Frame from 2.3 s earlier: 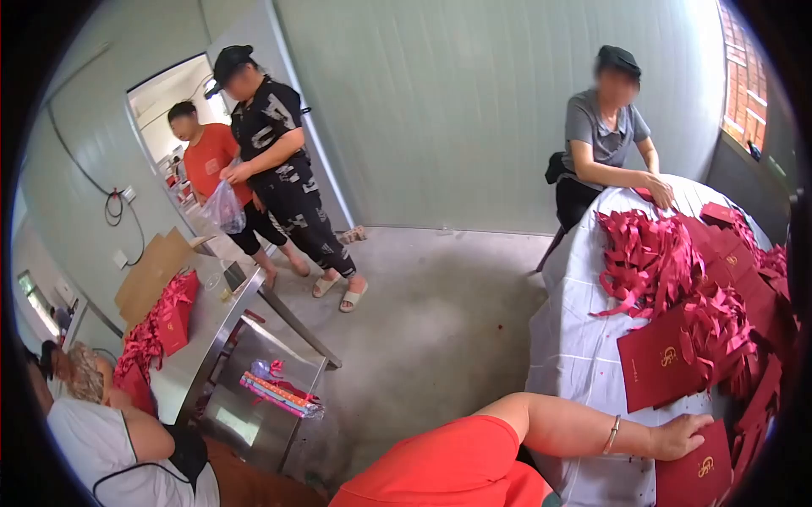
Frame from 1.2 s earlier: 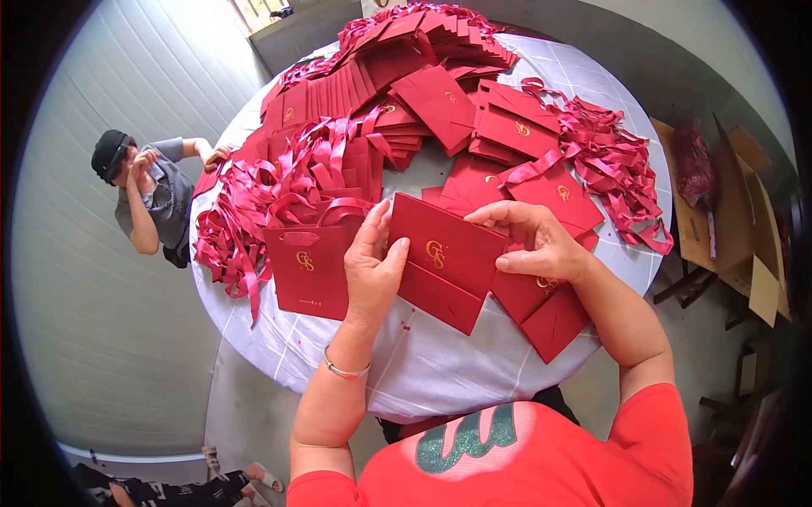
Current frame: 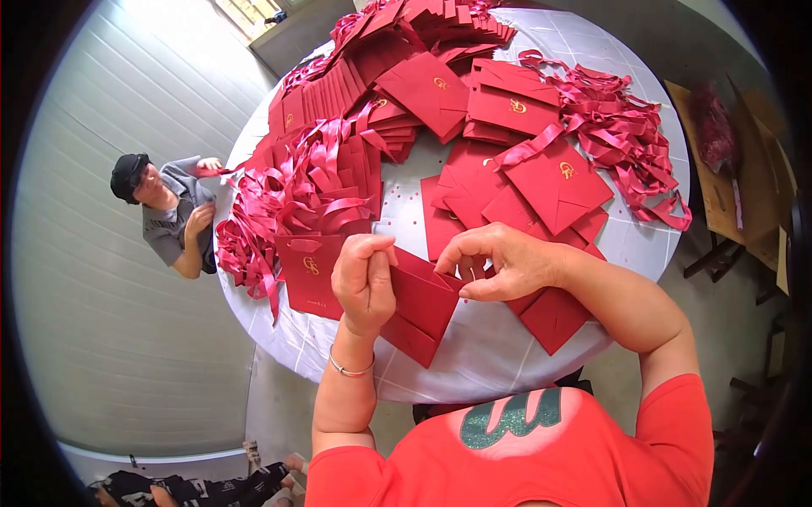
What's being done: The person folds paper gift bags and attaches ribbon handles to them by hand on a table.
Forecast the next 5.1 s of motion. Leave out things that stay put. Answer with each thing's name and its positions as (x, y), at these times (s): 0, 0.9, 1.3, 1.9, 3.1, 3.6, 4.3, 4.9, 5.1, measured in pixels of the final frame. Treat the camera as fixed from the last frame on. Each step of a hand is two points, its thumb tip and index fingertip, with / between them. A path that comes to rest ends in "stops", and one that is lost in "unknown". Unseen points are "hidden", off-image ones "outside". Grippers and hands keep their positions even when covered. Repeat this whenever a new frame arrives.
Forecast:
red paper gift bag with gold logo: (412, 304) (452, 336) (447, 333) (443, 335) (429, 329) (430, 329) (430, 328) (432, 333) (427, 335)
pink satin ribbon handle: (528, 148) (528, 148) (524, 149) hidden (490, 219) (491, 213) (484, 229) (488, 238) (488, 256)
left hand: (377, 248)/(389, 240) (440, 296)/(430, 296) (441, 288)/(431, 295) (439, 286)/(443, 291) (425, 294)/(440, 295) (433, 296)/(444, 290) (436, 295)/(447, 291) (435, 293)/(447, 290) (426, 293)/(442, 289)
right hand: (467, 291)/(444, 272) (467, 231)/(457, 222) (545, 153)/(532, 128) (490, 126)/(482, 121) (448, 280)/(446, 269) (455, 269)/(449, 259) (455, 288)/(449, 281) (453, 297)/(447, 291) (440, 294)/(445, 281)

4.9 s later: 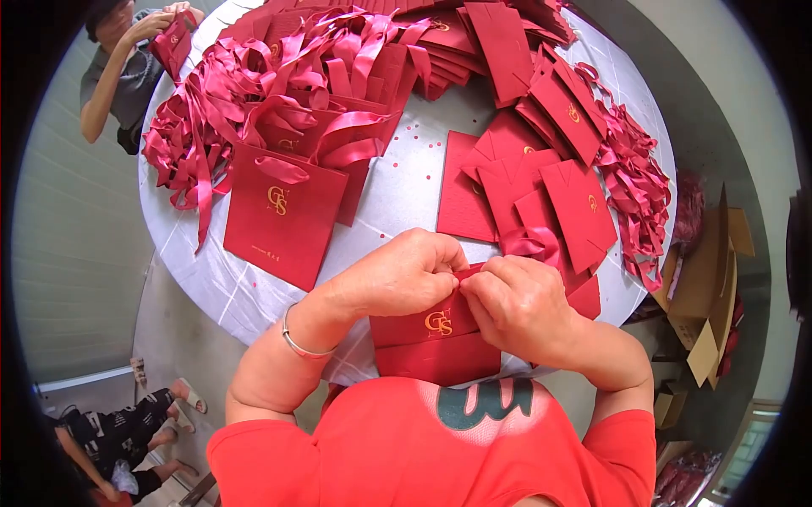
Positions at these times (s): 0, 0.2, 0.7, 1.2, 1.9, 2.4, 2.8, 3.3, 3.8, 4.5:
red paper gift bag with gold logo: (436, 330) (436, 333) (458, 350) (469, 354) (440, 337) (438, 316) (404, 315) (418, 308) (407, 311) (382, 316)
pink satin ribbon handle: (529, 242) (525, 263) (511, 317) (517, 338) (484, 292) hidden hidden hidden hidden hidden
left hand: (449, 280)/(460, 280) (446, 281)/(462, 280) (473, 300)/(467, 285) (476, 310)/(477, 299) (459, 285)/(472, 270) (454, 290)/(466, 283) (469, 291)/(477, 284) (465, 284)/(474, 280) (466, 279)/(471, 273) (463, 290)/(467, 275)
right hand: (475, 295)/(476, 289) (468, 290)/(481, 278) (479, 273)/(468, 258) (477, 302)/(462, 278) (512, 297)/(512, 261) (472, 195)/(477, 197) (464, 209)/(465, 198) (461, 193)/(457, 184) (462, 195)/(464, 184) (467, 185)/(466, 175)

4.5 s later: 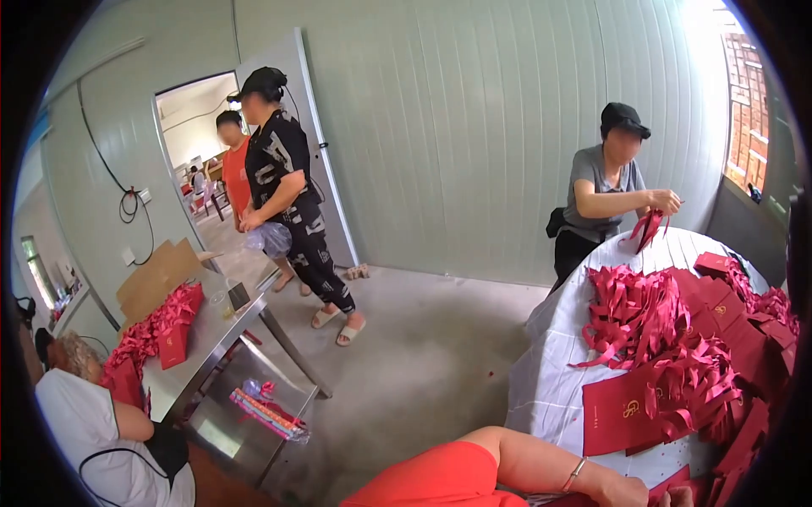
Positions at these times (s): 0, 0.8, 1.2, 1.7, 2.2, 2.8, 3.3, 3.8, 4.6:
red paper gift bag with gold logo: (567, 502) outside outside outside outside outside outside outside outside
right hand: (666, 493)/(671, 489) (668, 491)/(671, 489) (668, 492)/(670, 490) (669, 492)/(671, 489) (671, 492)/(674, 488) (673, 490)/(676, 488) (670, 495)/(671, 494) (670, 492)/(670, 494) outside

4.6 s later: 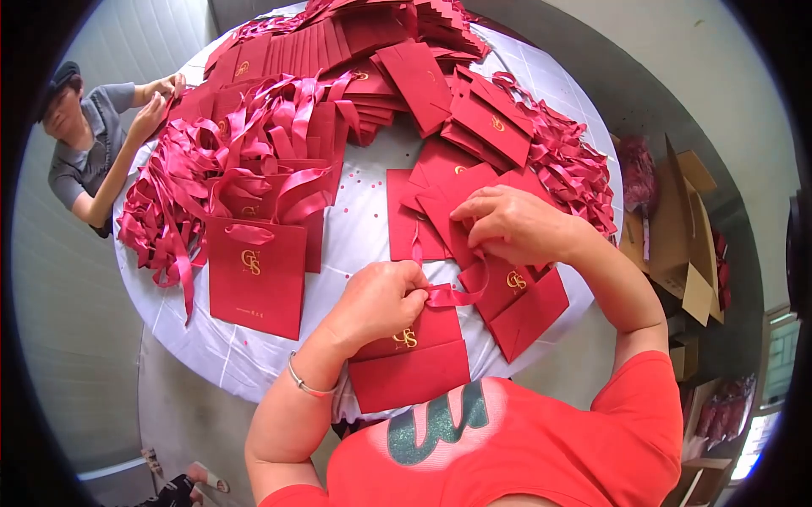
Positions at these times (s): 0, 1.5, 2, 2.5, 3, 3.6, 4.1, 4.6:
red paper gift bag with gold logo: (407, 349) (408, 353) (416, 346) (408, 343) (409, 342) (405, 343) (393, 352) (389, 355)
pink satin ribbon handle: (457, 297) (427, 290) (414, 262) (406, 263) (408, 263) (402, 264) (393, 265) (395, 265)
left hand: (420, 294)/(418, 288) (402, 281)/(405, 264) (375, 299)/(387, 283) (354, 312)/(376, 294) (347, 328)/(379, 301) (373, 312)/(381, 316) (369, 313)/(375, 318) (363, 314)/(369, 322)
right hand: (491, 246)/(476, 244) (421, 275)/(411, 265) (433, 289)/(435, 277) (429, 290)/(429, 278) (431, 289)/(433, 278) (425, 291)/(429, 281) (393, 317)/(401, 311) (390, 325)/(393, 318)

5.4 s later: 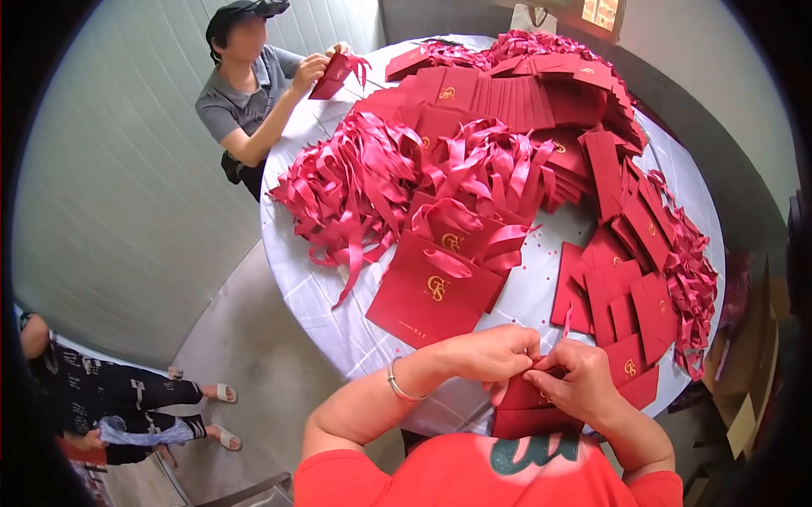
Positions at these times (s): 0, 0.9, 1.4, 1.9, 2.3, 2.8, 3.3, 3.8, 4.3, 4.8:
red paper gift bag with gold logo: (533, 408) (542, 403) (552, 406) (555, 402) (564, 398) (565, 398) (565, 396) stops
pink satin ribbon handle: (566, 324) (546, 394) (570, 405) (563, 395) (572, 383) (576, 384) (574, 378) (573, 376) (574, 376) (562, 363)
left hand: (528, 363)/(531, 366) (530, 369)/(533, 366) (538, 378)/(536, 366) (533, 374)/(534, 366) (538, 381)/(549, 363) (537, 383)/(551, 369) (540, 372)/(547, 364) (538, 370)/(546, 360) stops
right hand: (531, 376)/(544, 368) (556, 358)/(553, 353) (543, 362)/(532, 357) (540, 343)/(542, 331) (549, 316)/(554, 303) (605, 327)/(603, 327) (582, 321)/(580, 314) (577, 322)/(571, 315) (562, 334)/(565, 330) (554, 303)/(555, 296)

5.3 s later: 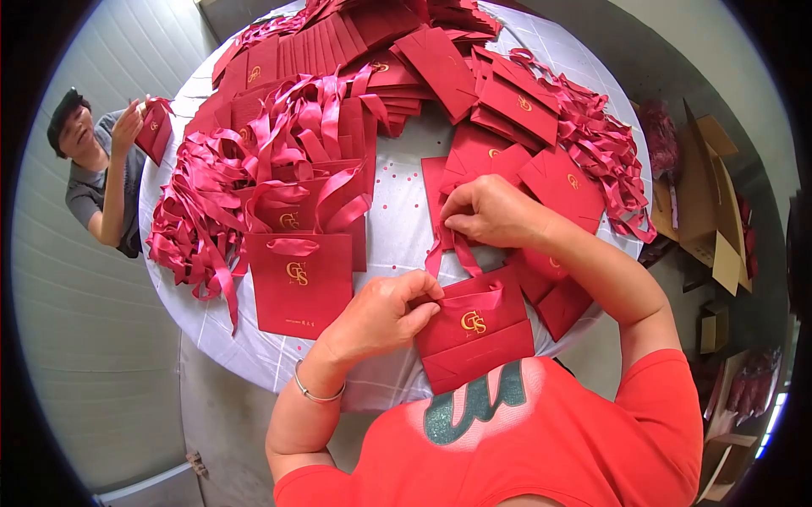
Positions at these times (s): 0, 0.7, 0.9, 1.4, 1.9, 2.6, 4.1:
red paper gift bag with gold logo: (473, 330) (473, 330) (473, 331) (477, 334) (477, 340) (472, 374) (413, 345)
pink satin ribbon handle: (466, 260) (461, 256) (459, 258) (463, 256) (461, 244) (496, 269) (480, 280)
left hand: (434, 306)/(434, 295) (435, 302)/(435, 295) (434, 302)/(435, 296) (437, 317)/(438, 293) (431, 329)/(437, 307) (426, 345)/(440, 325) (467, 382)/(431, 325)
right hand: (452, 222)/(447, 213) (443, 232)/(443, 224) (440, 231)/(445, 222) (432, 221)/(437, 222) (425, 187)/(435, 194) (488, 200)/(485, 202) (517, 244)/(519, 245)

